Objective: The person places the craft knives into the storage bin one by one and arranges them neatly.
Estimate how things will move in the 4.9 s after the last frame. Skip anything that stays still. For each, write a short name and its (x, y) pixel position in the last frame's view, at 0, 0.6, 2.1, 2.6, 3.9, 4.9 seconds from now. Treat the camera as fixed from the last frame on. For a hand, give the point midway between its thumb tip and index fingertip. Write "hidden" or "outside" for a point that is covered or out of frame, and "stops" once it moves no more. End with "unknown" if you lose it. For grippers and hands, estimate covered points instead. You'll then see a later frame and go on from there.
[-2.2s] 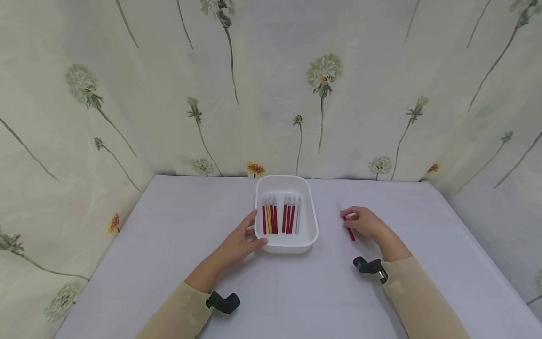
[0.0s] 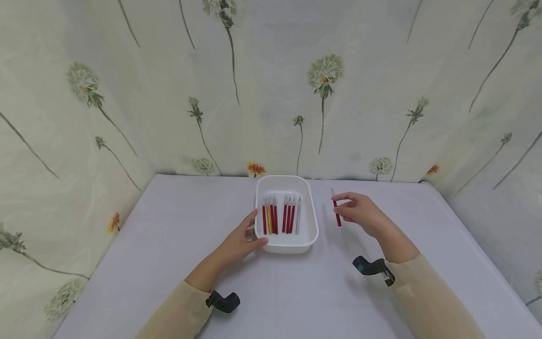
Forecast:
red craft knife with clear cap: (336, 209) (315, 202) (282, 210) (281, 209) (281, 210) (282, 216)
right hand: (340, 203) (321, 197) (289, 204) (288, 206) (288, 207) (295, 202)

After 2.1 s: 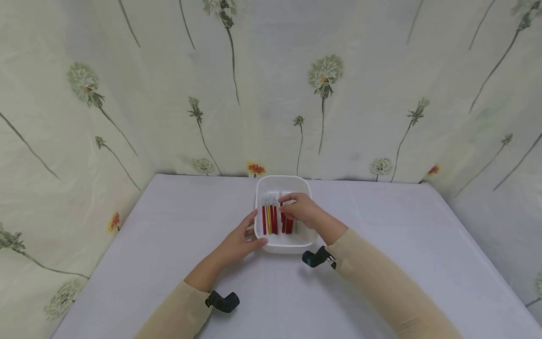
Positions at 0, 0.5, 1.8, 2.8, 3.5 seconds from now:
right hand: (289, 204) (288, 207) (288, 207) (294, 203) (319, 201)

